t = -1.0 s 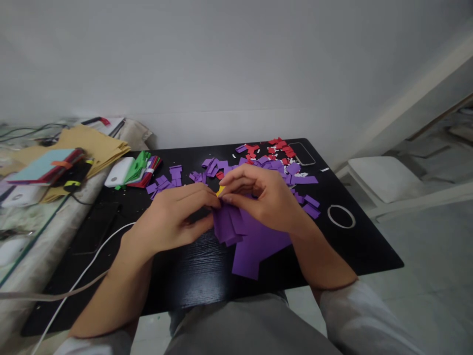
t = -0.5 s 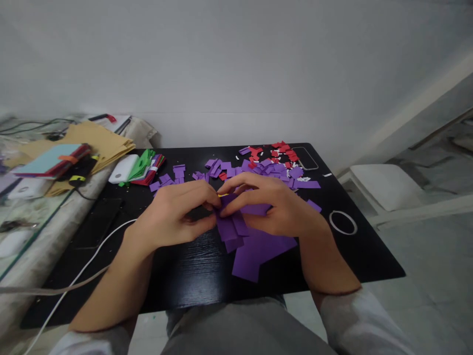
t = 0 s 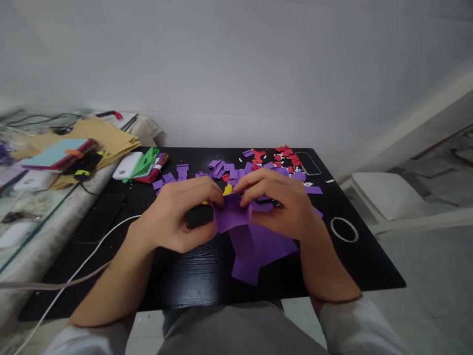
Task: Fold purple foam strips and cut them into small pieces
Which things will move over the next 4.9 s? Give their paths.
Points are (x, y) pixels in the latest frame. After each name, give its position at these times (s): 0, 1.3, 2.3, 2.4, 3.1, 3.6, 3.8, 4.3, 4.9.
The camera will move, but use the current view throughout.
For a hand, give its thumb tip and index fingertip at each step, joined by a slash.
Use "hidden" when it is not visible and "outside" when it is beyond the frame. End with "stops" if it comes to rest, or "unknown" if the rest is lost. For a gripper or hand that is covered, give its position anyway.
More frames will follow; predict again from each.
folded purple foam strip piece: (232, 214) (223, 224) (220, 225) (222, 225) (222, 214) (220, 216) (225, 224) (228, 221) (224, 223)
left hand: (210, 219)/(225, 213) (216, 204)/(220, 202) (216, 198)/(219, 196) (217, 199)/(219, 196) (218, 207)/(221, 203) (217, 202)/(220, 200) (222, 205)/(223, 202) (219, 210)/(225, 205) (221, 206)/(222, 204)
right hand: (239, 211)/(243, 209) (237, 204)/(228, 194) (231, 206)/(222, 202) (230, 205)/(222, 201) (226, 205)/(224, 202) (242, 212)/(223, 200) (239, 219)/(214, 217) (232, 212)/(230, 212) (232, 211)/(225, 201)

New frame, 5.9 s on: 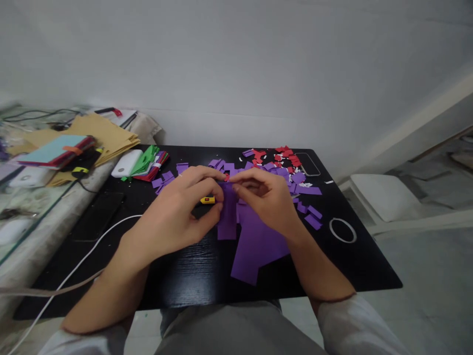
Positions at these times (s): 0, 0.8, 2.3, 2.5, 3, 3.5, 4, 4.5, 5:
folded purple foam strip piece: (228, 207) (225, 178) (218, 176) (221, 152) (225, 158) (230, 164) (236, 163) (245, 165) (244, 165)
left hand: (215, 202)/(221, 204) (221, 183)/(225, 182) (227, 198)/(230, 197) (229, 200)/(216, 214) (223, 179)/(213, 179) (218, 179)/(214, 174) (222, 183)/(220, 174) (224, 185)/(224, 170) (222, 181)/(221, 180)
right hand: (231, 187)/(230, 182) (229, 181)/(231, 179) (229, 175)/(230, 178) (236, 166)/(238, 170) (223, 179)/(228, 186) (216, 190)/(229, 168) (222, 175)/(229, 173) (226, 178)/(228, 179) (226, 182)/(228, 181)

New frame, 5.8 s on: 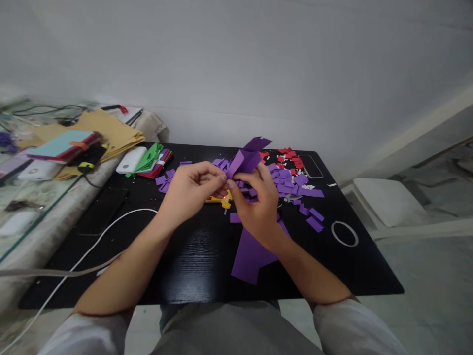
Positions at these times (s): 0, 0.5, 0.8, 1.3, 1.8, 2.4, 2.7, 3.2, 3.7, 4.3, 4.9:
folded purple foam strip piece: (245, 160) (244, 154) (243, 153) (245, 156) (233, 157) (239, 155) (239, 158) (237, 160) (235, 162) (234, 169) (235, 201)
left hand: (231, 177)/(227, 180) (232, 177)/(228, 180) (229, 174)/(227, 177) (230, 178)/(226, 169) (223, 173)/(221, 167) (226, 178)/(226, 168) (227, 177)/(227, 168) (227, 176)/(226, 168) (229, 178)/(227, 170) (222, 175)/(228, 179) (232, 180)/(221, 168)
right hand: (231, 180)/(231, 180) (235, 180)/(232, 182) (234, 180)/(229, 181) (233, 182)/(223, 176) (237, 184)/(235, 188) (230, 176)/(242, 170) (230, 180)/(237, 173) (231, 181)/(236, 174) (233, 181)/(237, 174) (255, 174)/(237, 179) (237, 180)/(241, 170)

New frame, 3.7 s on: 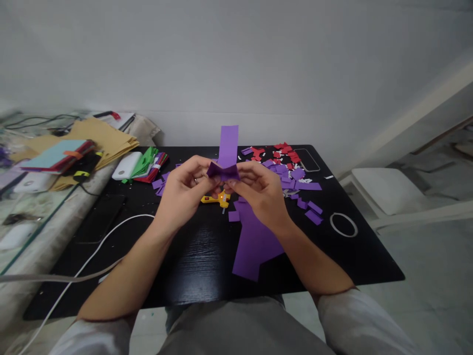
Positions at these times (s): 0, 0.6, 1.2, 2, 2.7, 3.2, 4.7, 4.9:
folded purple foam strip piece: (226, 161) (225, 169) (229, 200) (228, 185) (226, 175) (223, 172) (231, 181) (238, 165)
left hand: (222, 178)/(219, 170) (213, 175)/(220, 179) (224, 179)/(213, 168) (227, 180)/(222, 182) (226, 181)/(221, 186) (221, 175)/(217, 180) (214, 180)/(210, 187) (214, 174)/(213, 177)
right hand: (225, 181)/(230, 173) (246, 172)/(229, 178) (228, 179)/(233, 169) (225, 181)/(227, 177) (221, 185)/(230, 182) (227, 179)/(234, 178) (229, 176)/(238, 178) (232, 172)/(244, 180)

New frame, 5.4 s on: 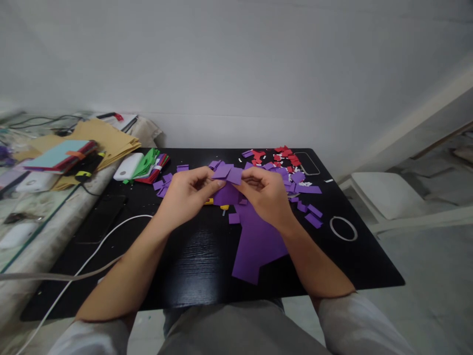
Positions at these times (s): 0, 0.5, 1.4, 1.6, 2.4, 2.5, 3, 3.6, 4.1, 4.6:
folded purple foam strip piece: (228, 181) (231, 184) (244, 187) (256, 177) (229, 191) (230, 187) (228, 184) (220, 186) (219, 185) (227, 193)
left hand: (226, 181)/(222, 188) (218, 180)/(219, 186) (235, 194)/(227, 203) (230, 193)/(226, 201) (227, 184)/(227, 177) (227, 183)/(226, 177) (228, 185)/(225, 174) (226, 186)/(223, 180) (232, 196)/(230, 172) (220, 194)/(223, 185)
right hand: (226, 180)/(232, 181) (229, 178)/(231, 179) (236, 174)/(238, 175) (247, 165)/(250, 169) (226, 190)/(232, 180) (227, 188)/(234, 178) (227, 189)/(232, 177) (231, 182)/(235, 177) (232, 178)/(233, 172) (227, 189)/(224, 180)

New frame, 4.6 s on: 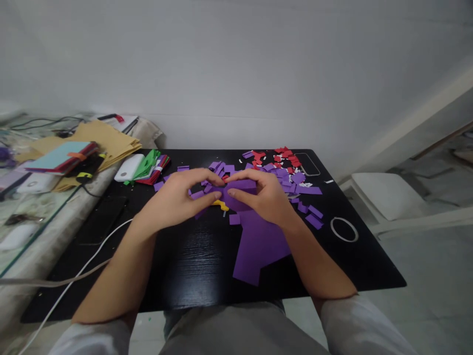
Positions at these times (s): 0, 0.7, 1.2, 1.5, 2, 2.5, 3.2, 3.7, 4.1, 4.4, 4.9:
folded purple foam strip piece: (228, 194) (227, 199) (227, 195) (228, 196) (227, 195) (228, 194) (234, 182) (223, 187) (221, 190) stops
left hand: (220, 195)/(224, 186) (225, 199)/(226, 193) (224, 191)/(228, 185) (222, 191)/(225, 189) (225, 192)/(227, 187) (223, 190)/(222, 192) (228, 185)/(222, 183) (222, 182)/(219, 177) (216, 182)/(217, 177) (214, 181)/(218, 184) (216, 188)/(224, 184)
right hand: (228, 190)/(225, 180) (228, 195)/(227, 188) (234, 189)/(229, 182) (238, 188)/(230, 185) (228, 193)/(228, 188) (233, 182)/(237, 185) (224, 185)/(229, 179) (226, 192)/(231, 183) (228, 191)/(232, 185) (229, 193)/(231, 187) (225, 193)/(225, 192)

